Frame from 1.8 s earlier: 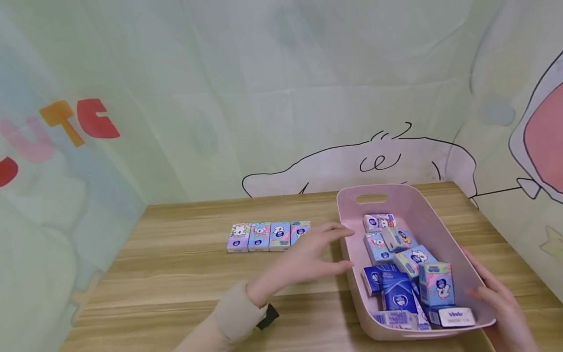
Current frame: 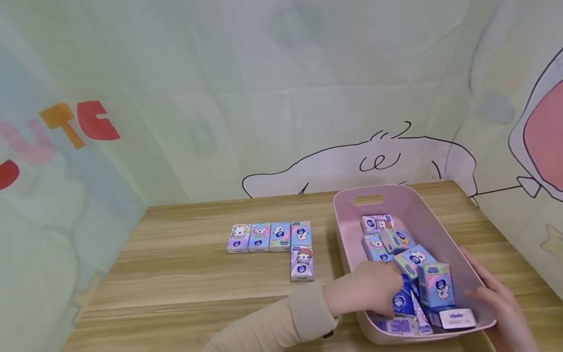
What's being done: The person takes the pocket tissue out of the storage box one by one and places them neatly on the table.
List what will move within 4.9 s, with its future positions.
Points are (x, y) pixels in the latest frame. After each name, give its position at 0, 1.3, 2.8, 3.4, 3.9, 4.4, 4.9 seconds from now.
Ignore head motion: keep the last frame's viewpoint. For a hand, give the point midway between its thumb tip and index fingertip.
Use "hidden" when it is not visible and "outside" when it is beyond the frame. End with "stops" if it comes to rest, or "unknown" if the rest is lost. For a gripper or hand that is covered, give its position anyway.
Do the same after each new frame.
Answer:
dark blue tissue pack: (402, 297) (311, 240) (277, 262) (277, 261) (281, 265) stops
left hand: (380, 304) (299, 240) (268, 259) (269, 260) (272, 257) (294, 244) (333, 240)

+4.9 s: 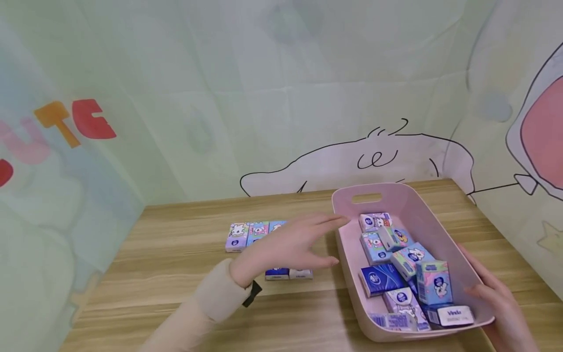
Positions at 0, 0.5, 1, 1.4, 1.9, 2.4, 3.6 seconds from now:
light blue tissue pack with green edge: (412, 259) (412, 259) (412, 259) (412, 259) (412, 259) (411, 263) (400, 244)
left hand: (332, 238) (379, 226) (400, 235) (400, 248) (393, 259) (399, 258) (385, 242)

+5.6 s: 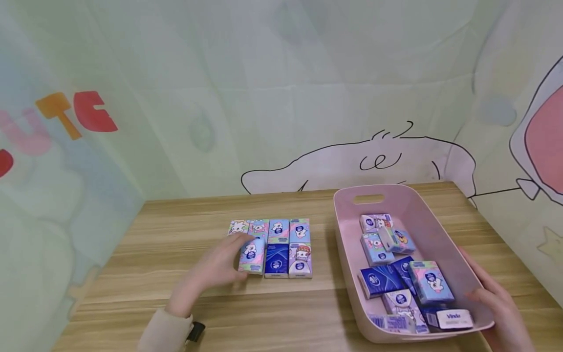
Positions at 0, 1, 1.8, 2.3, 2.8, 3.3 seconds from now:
left hand: (242, 253) (245, 255) (245, 254) (267, 244) (303, 235) (377, 228)

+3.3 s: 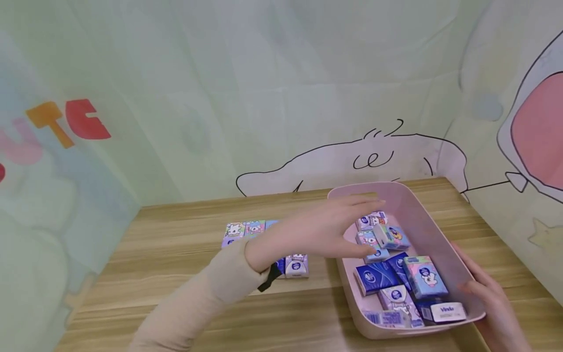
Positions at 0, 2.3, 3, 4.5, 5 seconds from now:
light blue cartoon tissue pack: (426, 277) (432, 287) (410, 267) (280, 245) (247, 250)
left hand: (368, 225) (415, 290) (390, 272) (270, 244) (237, 249)

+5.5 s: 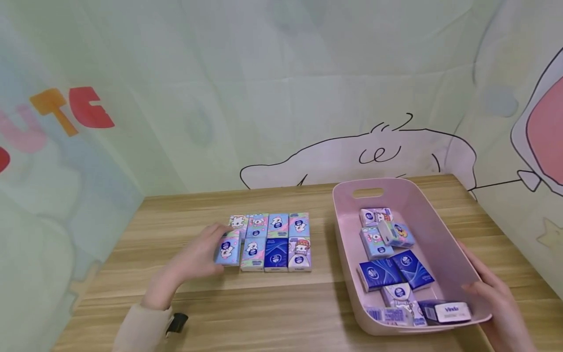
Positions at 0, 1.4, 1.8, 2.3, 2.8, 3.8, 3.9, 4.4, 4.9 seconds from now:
left hand: (219, 247) (222, 250) (225, 249) (226, 248) (239, 241) (366, 265) (379, 277) (402, 315) (382, 313)

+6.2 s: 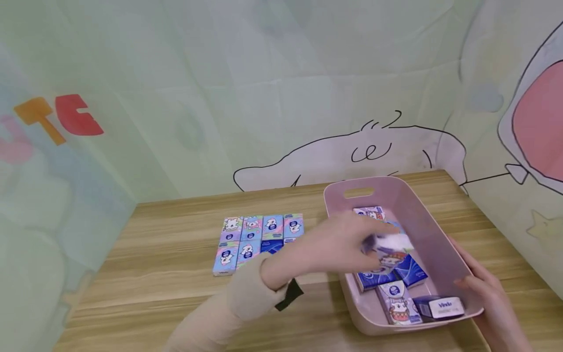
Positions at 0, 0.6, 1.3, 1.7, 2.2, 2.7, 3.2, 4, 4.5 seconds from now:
purple cartoon tissue pack: (390, 246) (303, 261) (297, 289) (294, 294) (300, 299) (300, 301) (300, 301) (297, 289) (297, 288)
left hand: (375, 249) (289, 248) (285, 274) (288, 279) (288, 286) (286, 284) (294, 304) (289, 289) (294, 291)

